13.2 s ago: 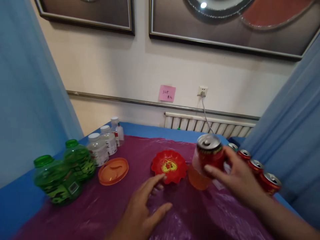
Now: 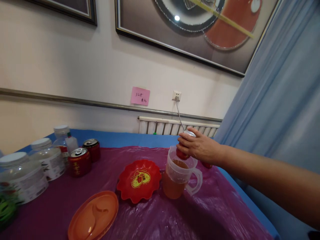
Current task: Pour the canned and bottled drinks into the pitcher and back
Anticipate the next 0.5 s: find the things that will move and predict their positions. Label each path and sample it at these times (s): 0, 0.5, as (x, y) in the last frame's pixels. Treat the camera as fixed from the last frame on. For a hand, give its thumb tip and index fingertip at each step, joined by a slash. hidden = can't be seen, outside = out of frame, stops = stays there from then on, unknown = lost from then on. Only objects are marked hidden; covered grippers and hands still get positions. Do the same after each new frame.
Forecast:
right hand: (185, 148)/(178, 147) (193, 151)/(185, 141)

